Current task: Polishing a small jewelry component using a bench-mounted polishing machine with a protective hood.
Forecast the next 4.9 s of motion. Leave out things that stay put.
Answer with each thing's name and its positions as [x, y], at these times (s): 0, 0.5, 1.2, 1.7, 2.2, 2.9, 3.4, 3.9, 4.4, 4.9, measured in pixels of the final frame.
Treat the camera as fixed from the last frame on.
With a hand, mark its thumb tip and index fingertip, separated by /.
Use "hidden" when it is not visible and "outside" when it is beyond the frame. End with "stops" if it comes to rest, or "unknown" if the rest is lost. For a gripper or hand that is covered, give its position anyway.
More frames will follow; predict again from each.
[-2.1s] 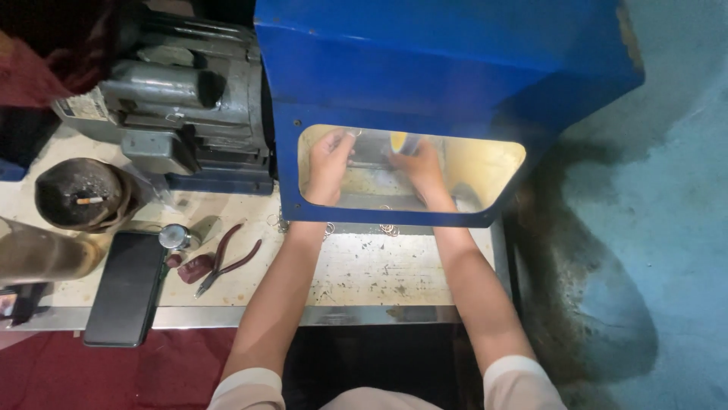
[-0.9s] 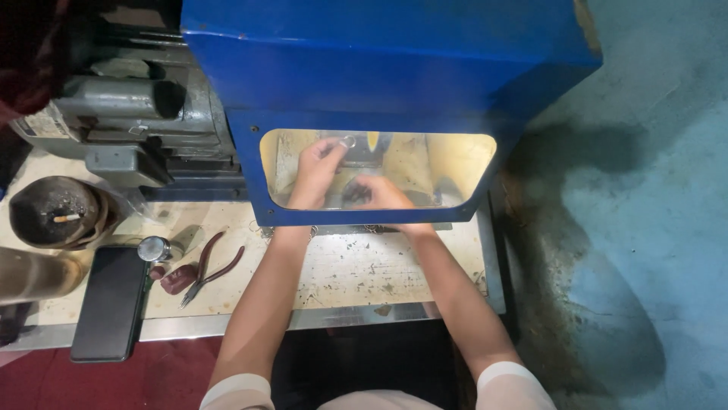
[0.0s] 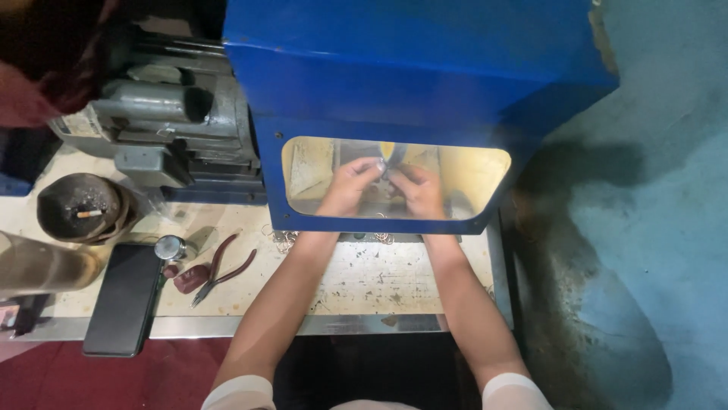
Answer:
left hand: [386, 167]/[386, 159] [382, 169]/[383, 162] [380, 164]/[382, 162] [387, 173]/[388, 169] [382, 164]/[383, 162] [383, 179]/[383, 170] [384, 177]/[385, 172] [384, 164]/[385, 159] [382, 173]/[385, 174] [385, 164]/[386, 160]

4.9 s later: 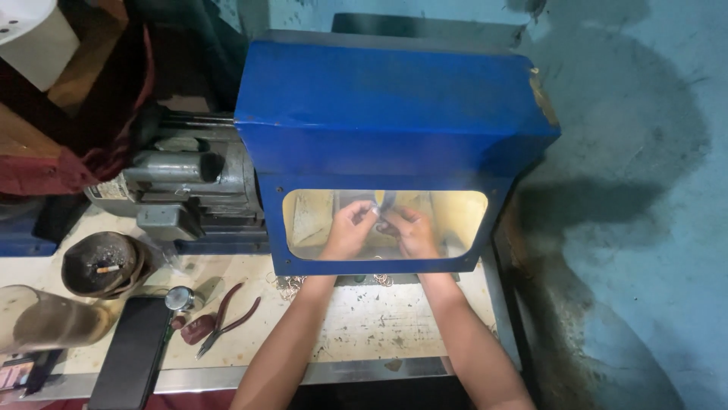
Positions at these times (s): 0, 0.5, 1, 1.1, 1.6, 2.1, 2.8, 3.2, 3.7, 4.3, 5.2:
left hand: [378, 209]/[379, 205] [375, 213]/[376, 209] [375, 211]/[375, 206] [373, 211]/[374, 206] [380, 225]/[381, 221] [376, 214]/[378, 212] [367, 204]/[368, 201] [372, 207]/[364, 195] [378, 217]/[379, 208] [382, 209]/[382, 202] [384, 214]/[382, 205]

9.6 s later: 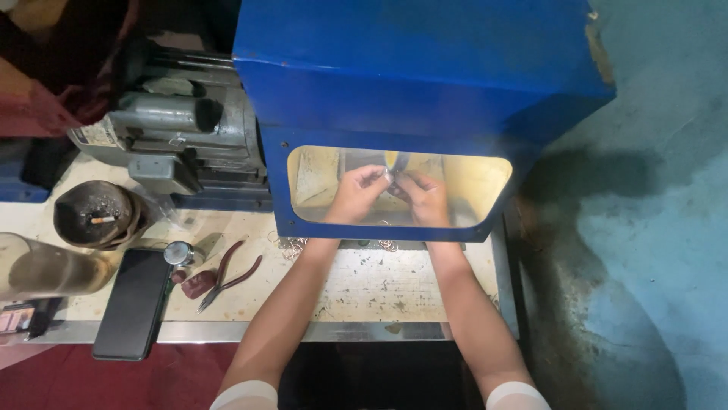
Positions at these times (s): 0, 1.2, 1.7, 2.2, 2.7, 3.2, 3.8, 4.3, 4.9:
small metal ring: [389, 174] [385, 177] [388, 174] [388, 173] [384, 171] [391, 186] [400, 309] [399, 307] [393, 300]
left hand: [396, 175]/[397, 169] [383, 181]/[382, 171] [387, 173]/[387, 167] [388, 173]/[388, 169] [385, 169]/[386, 165] [371, 165]/[373, 164] [364, 166]/[370, 165] stops
right hand: [391, 173]/[392, 177] [387, 183]/[392, 178] [393, 178]/[393, 181] [395, 175]/[393, 179] [391, 172]/[390, 187] [393, 191]/[394, 193] [391, 310]/[410, 318] [391, 312]/[404, 317] [386, 309]/[394, 304]

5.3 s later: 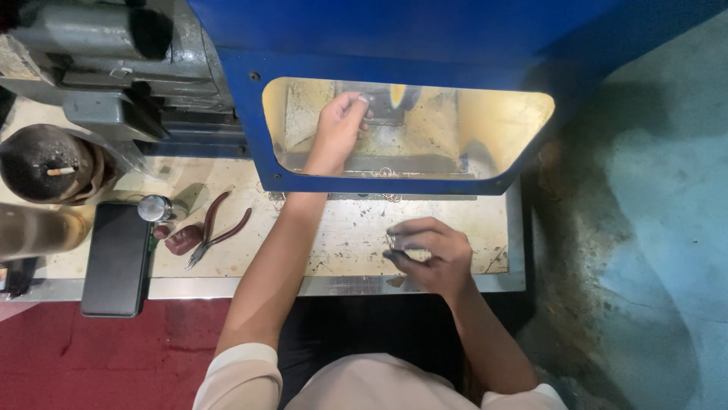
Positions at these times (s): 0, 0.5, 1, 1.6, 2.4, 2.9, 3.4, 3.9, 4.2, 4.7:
small metal ring: [392, 241] [386, 119] [389, 115] [391, 123] [401, 115] [398, 115] [391, 117] stops
left hand: [363, 102]/[371, 101] [382, 112]/[385, 100] [386, 117]/[388, 102] [394, 122]/[399, 114] [401, 117]/[409, 114] [399, 115]/[408, 116] [394, 118]/[401, 119] [391, 114]/[399, 117] [390, 112]/[397, 115] [382, 113]/[387, 106]
right hand: [381, 246]/[390, 245] [388, 119]/[391, 118] [389, 126]/[392, 117] [389, 130]/[396, 134] [395, 115]/[399, 127] [396, 119]/[402, 131] [389, 128]/[395, 136] [390, 117]/[391, 127] [391, 116]/[389, 126] [385, 120]/[388, 121]

